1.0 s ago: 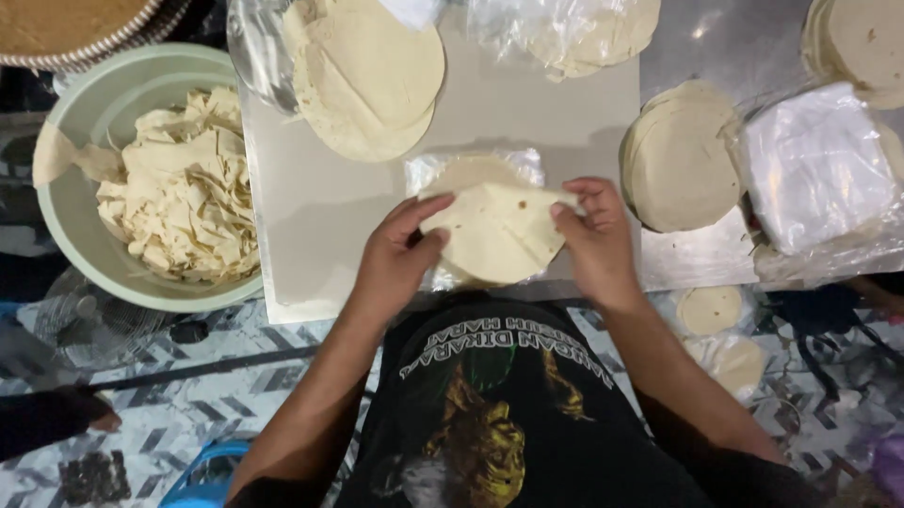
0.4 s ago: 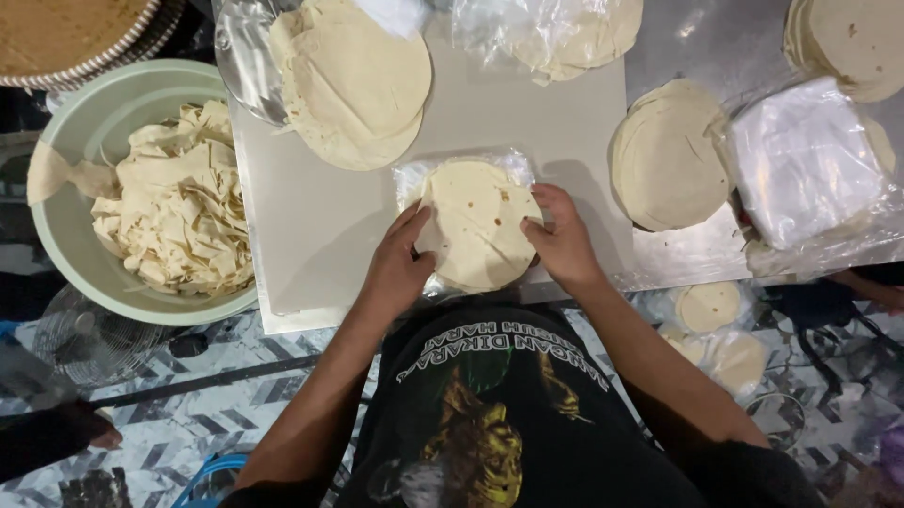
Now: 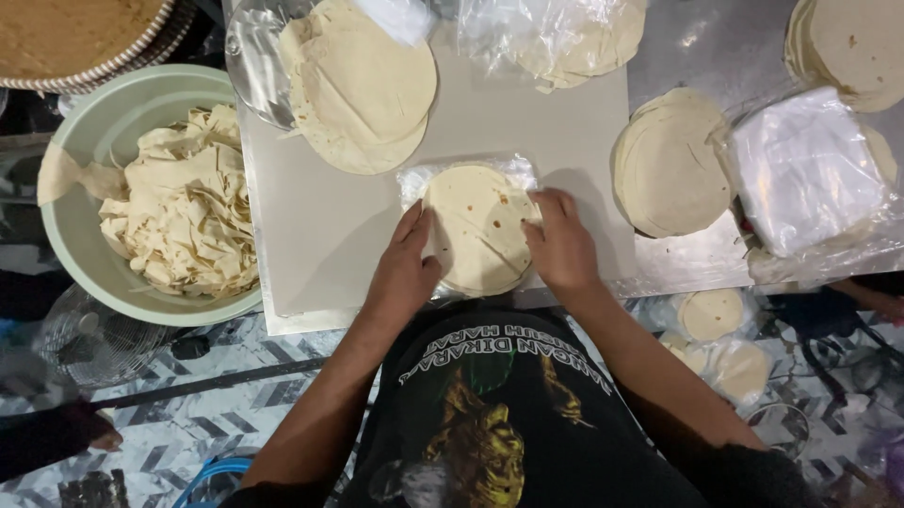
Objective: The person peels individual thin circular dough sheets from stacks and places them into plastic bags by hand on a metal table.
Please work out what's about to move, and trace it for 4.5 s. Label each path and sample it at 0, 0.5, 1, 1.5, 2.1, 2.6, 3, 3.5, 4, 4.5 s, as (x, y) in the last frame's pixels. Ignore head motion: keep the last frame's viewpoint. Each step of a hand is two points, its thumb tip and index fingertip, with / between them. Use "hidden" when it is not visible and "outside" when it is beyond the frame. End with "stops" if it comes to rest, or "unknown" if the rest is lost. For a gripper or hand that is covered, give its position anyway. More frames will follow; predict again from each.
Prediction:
single clear plastic bag: hidden hidden hidden hidden hidden (527, 41) (499, 61) (420, 83) (384, 100) (416, 161)
loose bunch of clear plastic bags: (525, 31) (525, 31) (525, 31) (525, 31) outside outside outside outside outside outside
left hand: (430, 264)/(429, 212) (437, 265)/(426, 211) (479, 240)/(459, 189) (509, 237)/(498, 197) (500, 234)/(497, 192) (491, 79)/(483, 102) (483, 87)/(470, 109) (359, 125)/(359, 126) (257, 118)/(319, 128) (396, 146)/(387, 133)
right hand: (526, 228)/(531, 197) (463, 241)/(452, 196) (621, 159)/(621, 157) (539, 81)/(539, 77) (602, 18)/(601, 27) (559, 88)/(562, 85) (548, 93)/(543, 91) (545, 11)/outside (508, 70)/(498, 40) (506, 83)/(454, 108)

